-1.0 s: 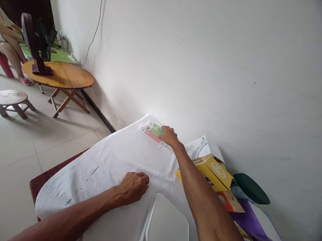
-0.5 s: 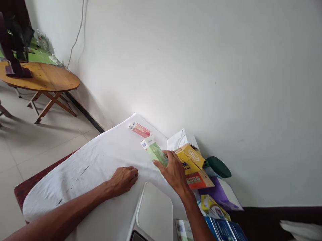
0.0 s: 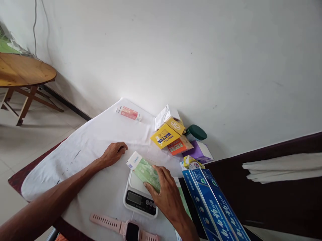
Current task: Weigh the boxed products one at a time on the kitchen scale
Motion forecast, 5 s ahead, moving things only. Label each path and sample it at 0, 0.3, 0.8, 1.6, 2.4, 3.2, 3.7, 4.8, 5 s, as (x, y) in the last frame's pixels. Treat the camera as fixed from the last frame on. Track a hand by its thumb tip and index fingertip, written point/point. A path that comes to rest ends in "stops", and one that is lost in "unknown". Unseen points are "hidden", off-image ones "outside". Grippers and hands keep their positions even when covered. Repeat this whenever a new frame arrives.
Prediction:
green toothpaste box: (147, 173) (148, 174) (174, 190) (191, 214) stops
pink toothpaste box: (129, 113) (129, 113) (129, 113) (129, 113) (128, 116) (147, 175) (147, 178) (197, 207) (197, 207)
left hand: (123, 149)/(127, 151) (124, 149)/(127, 151) (127, 149)/(127, 150) (125, 150)/(128, 152) (125, 151)/(127, 154) (124, 151)/(126, 153) (128, 150)/(127, 151) (131, 150)/(128, 148) (147, 155)/(143, 149)
right hand: (149, 181)/(151, 166) (149, 177)/(156, 160) (170, 195)/(180, 182) (146, 157)/(148, 148) (128, 119)/(131, 116) (149, 187)/(154, 173) (155, 193)/(160, 180) (160, 225)/(155, 221) (155, 229)/(154, 221)

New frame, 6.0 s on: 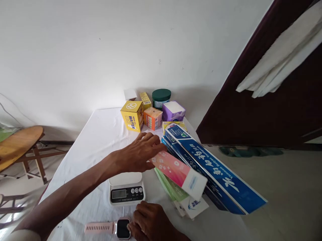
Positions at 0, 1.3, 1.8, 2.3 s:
pink toothpaste box: (176, 171) (102, 143) (99, 122) (99, 120)
left hand: (156, 161)/(165, 153) (98, 150)/(102, 139) (98, 124)/(97, 120) (124, 135)/(124, 128)

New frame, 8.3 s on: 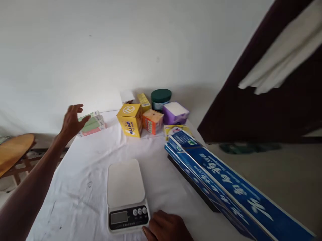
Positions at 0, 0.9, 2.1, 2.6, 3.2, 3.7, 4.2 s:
blue toothpaste box: (236, 184) (232, 185) (118, 181) (92, 140) (91, 138) (88, 144) (88, 144)
blue toothpaste box: (216, 192) (216, 192) (216, 192) (216, 192) (216, 192) (218, 188) (184, 180)
left hand: (91, 116)/(86, 106) (202, 176)/(218, 165) (113, 197)/(118, 170) (91, 148)/(91, 139) (92, 144)/(91, 133) (190, 175)/(211, 160) (163, 179)/(168, 164)
right hand: (147, 223)/(154, 236) (147, 232)/outside (151, 228)/(151, 236) unknown

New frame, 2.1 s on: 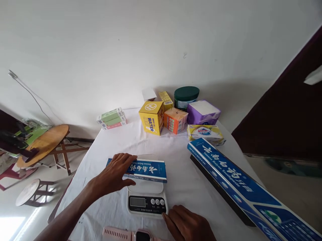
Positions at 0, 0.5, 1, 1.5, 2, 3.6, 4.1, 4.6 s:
blue toothpaste box: (138, 169) (115, 132) (114, 130) (114, 133) stops
blue toothpaste box: (241, 189) (241, 189) (241, 189) (254, 196) (213, 178) (110, 127) stops
left hand: (133, 182)/(139, 160) (114, 139)/(114, 131) (115, 135)/(114, 126) (216, 176)/(245, 163) (184, 173)/(191, 160) (108, 133)/(108, 126) (109, 131)/(108, 125) (140, 138)/(141, 129)

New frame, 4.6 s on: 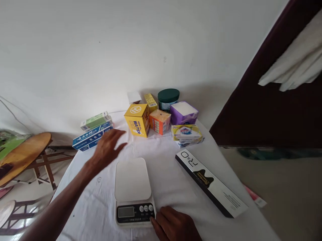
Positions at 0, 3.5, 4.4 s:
yellow cube box: (137, 119) (129, 123) (121, 175)
left hand: (126, 143)/(126, 135) (130, 125)/(121, 109) (127, 205)/(96, 154)

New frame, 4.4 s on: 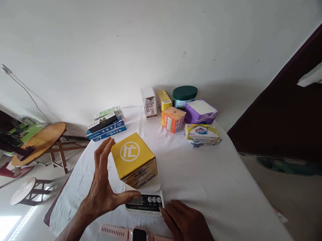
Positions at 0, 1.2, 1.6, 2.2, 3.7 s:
yellow cube box: (135, 163) (89, 143) stops
small orange box: (174, 119) (174, 119) (174, 119) (174, 119) (133, 162)
left hand: (140, 190)/(114, 141) (96, 146)/(71, 140) (148, 132)/(131, 111) (177, 123)/(167, 111) (139, 169)/(135, 139)

